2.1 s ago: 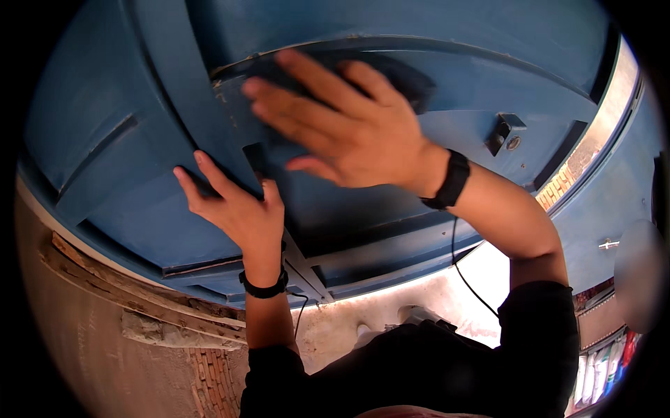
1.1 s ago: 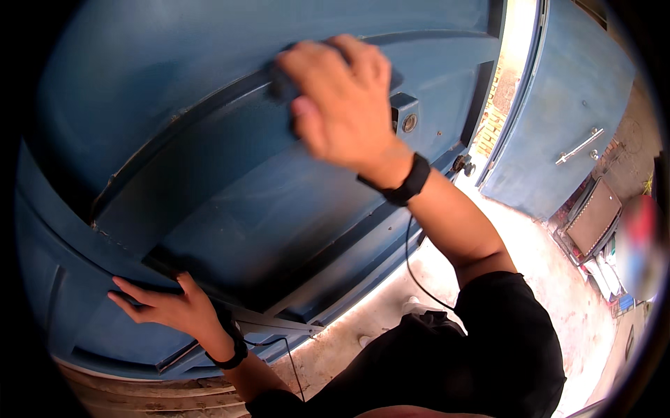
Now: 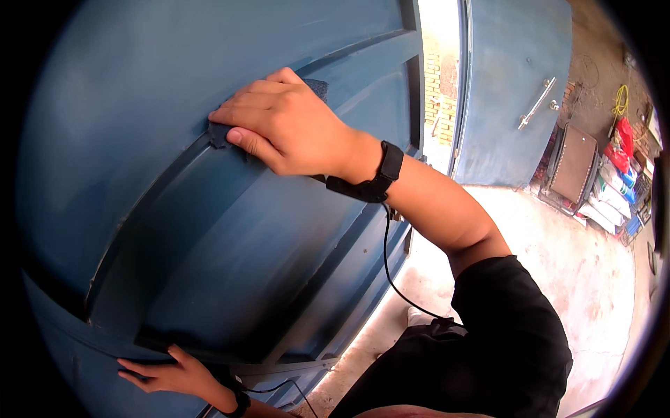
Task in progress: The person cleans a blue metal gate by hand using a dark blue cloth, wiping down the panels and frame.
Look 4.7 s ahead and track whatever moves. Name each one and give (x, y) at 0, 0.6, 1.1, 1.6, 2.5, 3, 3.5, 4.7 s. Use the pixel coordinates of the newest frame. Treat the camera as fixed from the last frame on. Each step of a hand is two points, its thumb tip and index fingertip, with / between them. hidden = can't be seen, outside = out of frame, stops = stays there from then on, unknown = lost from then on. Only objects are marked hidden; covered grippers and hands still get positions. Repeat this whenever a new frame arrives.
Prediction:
dark blue cloth: (246, 117) (343, 66) (397, 39) (346, 23) outside outside (349, 33) outside
left hand: (168, 342)/(120, 361) (164, 356)/(118, 377) (150, 351)/(112, 382) (356, 57)/(368, 37) outside outside (330, 39)/(335, 32) outside
right hand: (240, 130)/(229, 115) (351, 61)/(337, 50) (401, 32)/(394, 30) (353, 30)/(350, 14) outside outside (365, 33)/(354, 31) outside

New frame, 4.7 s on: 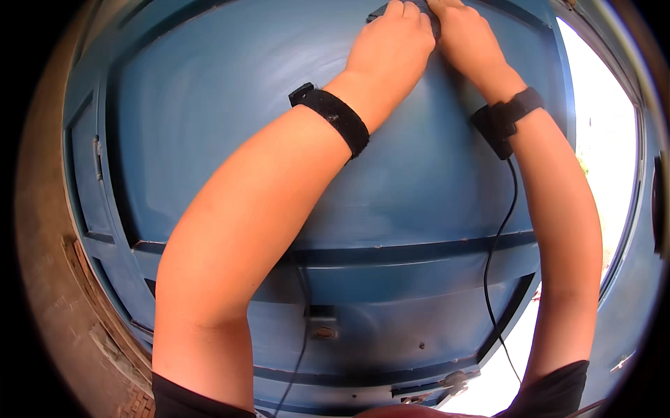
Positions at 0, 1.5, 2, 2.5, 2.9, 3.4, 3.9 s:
dark blue cloth: (419, 15) (137, 97) (256, 56) (424, 108) (296, 133) (141, 142) (182, 203)
left hand: (419, 37)/(418, 29) (141, 120)/(140, 121) (253, 91)/(253, 86) (421, 153)/(419, 151) (309, 179)/(308, 180) (149, 170)/(149, 166) (193, 236)/(192, 242)
right hand: (436, 18)/outside (149, 93)/(145, 84) (279, 46)/(265, 28) (464, 127)/(454, 88) (331, 129)/(315, 95) (148, 147)/(143, 124) (189, 210)/(183, 192)

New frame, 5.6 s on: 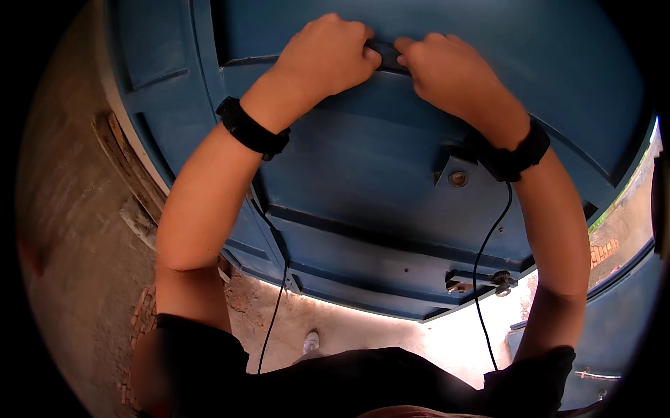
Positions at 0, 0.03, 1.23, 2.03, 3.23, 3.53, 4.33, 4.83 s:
dark blue cloth: (385, 55) (369, 51) (567, 132) (560, 192) (466, 163) (443, 160) (514, 172) (475, 190)
left hand: (364, 47)/(361, 41) (348, 45)/(347, 38) (557, 128)/(558, 123) (538, 199)/(547, 193) (451, 207)/(468, 179) (429, 218)/(437, 191) (492, 163)/(520, 162) (462, 202)/(483, 193)
right hand: (413, 63)/(408, 56) (398, 59)/(393, 53) (578, 149)/(576, 139) (563, 220)/(571, 206) (477, 172)/(480, 162) (444, 184)/(442, 175) (520, 185)/(521, 173) (478, 215)/(482, 200)

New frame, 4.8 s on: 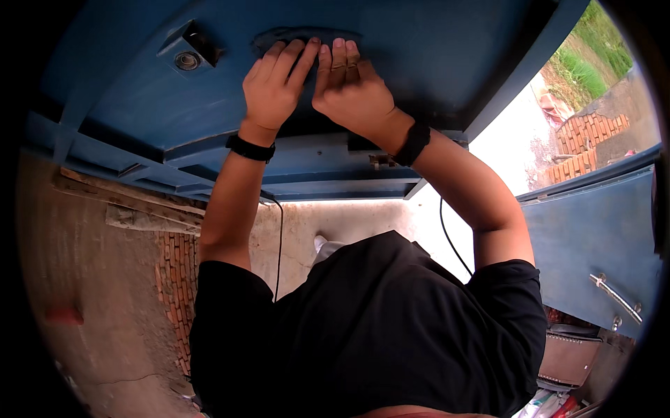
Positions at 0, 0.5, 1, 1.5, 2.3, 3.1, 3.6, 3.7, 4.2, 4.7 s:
dark blue cloth: (309, 40) (342, 88) (420, 49) (367, 7) (480, 25) hidden hidden hidden (442, 110) (441, 115)
left hand: (299, 62)/(318, 39) (337, 104)/(346, 88) (407, 61)/(416, 50) (330, 30)/(374, 6) (474, 1)/outside (491, 38)/(493, 30) (454, 86)/(461, 81) (450, 99)/(453, 92) (436, 126)/(436, 121) (423, 133)/(430, 132)
right hand: (334, 67)/(330, 47) (365, 109)/(358, 91) (441, 64)/(433, 52) (397, 39)/(389, 16) (501, 13)/outside (514, 23)/outside (482, 82)/(486, 60) (473, 92)/(477, 73) (452, 126)/(455, 122) (450, 126)/(448, 125)

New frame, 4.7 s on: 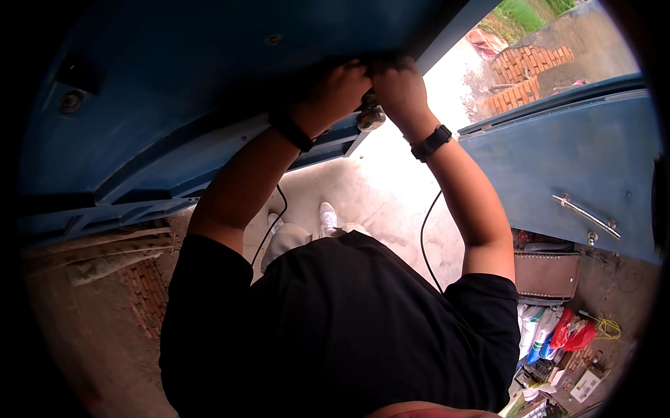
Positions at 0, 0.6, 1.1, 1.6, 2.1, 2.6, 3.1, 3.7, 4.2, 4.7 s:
dark blue cloth: (368, 67) (383, 65) (351, 75) (283, 90) (185, 131) (156, 150) (303, 75) (364, 58) (264, 93) (121, 148)
left hand: (352, 89)/(359, 87) (374, 92)/(377, 92) (341, 94)/(344, 95) (267, 114)/(278, 101) (171, 150)/(182, 131) (146, 167)/(154, 149) (286, 82)/(297, 69) (346, 63)/(358, 44) (260, 109)/(259, 86) (144, 160)/(124, 142)
right hand: (381, 77)/(379, 76) (390, 75)/(388, 70) (362, 86)/(359, 76) (291, 100)/(290, 89) (194, 142)/(193, 133) (167, 157)/(167, 149) (325, 81)/(316, 72) (388, 64)/(377, 45) (276, 90)/(264, 79) (118, 153)/(108, 150)

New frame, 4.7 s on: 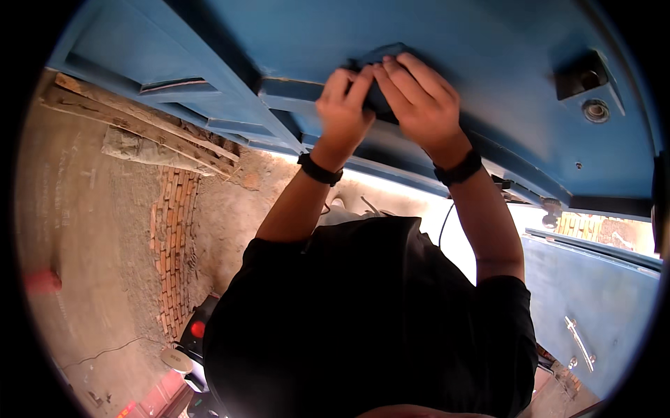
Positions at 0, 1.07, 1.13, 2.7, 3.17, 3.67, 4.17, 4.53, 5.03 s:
dark blue cloth: (377, 75) (397, 122) (419, 129) (321, 107) (360, 114) (281, 91) (277, 92) (390, 116) (434, 142)
left hand: (365, 103)/(376, 71) (376, 133)/(390, 106) (397, 138)/(412, 113) (318, 129)/(327, 108) (358, 135)/(365, 114) (301, 114)/(296, 96) (300, 117)/(290, 102) (398, 145)/(405, 124) (432, 159)/(441, 140)
right hand: (391, 83)/(383, 68) (415, 136)/(408, 114) (435, 140)/(430, 118) (334, 116)/(335, 111) (370, 123)/(370, 115) (298, 109)/(299, 105) (292, 110)/(294, 107) (404, 138)/(407, 121) (461, 156)/(453, 132)

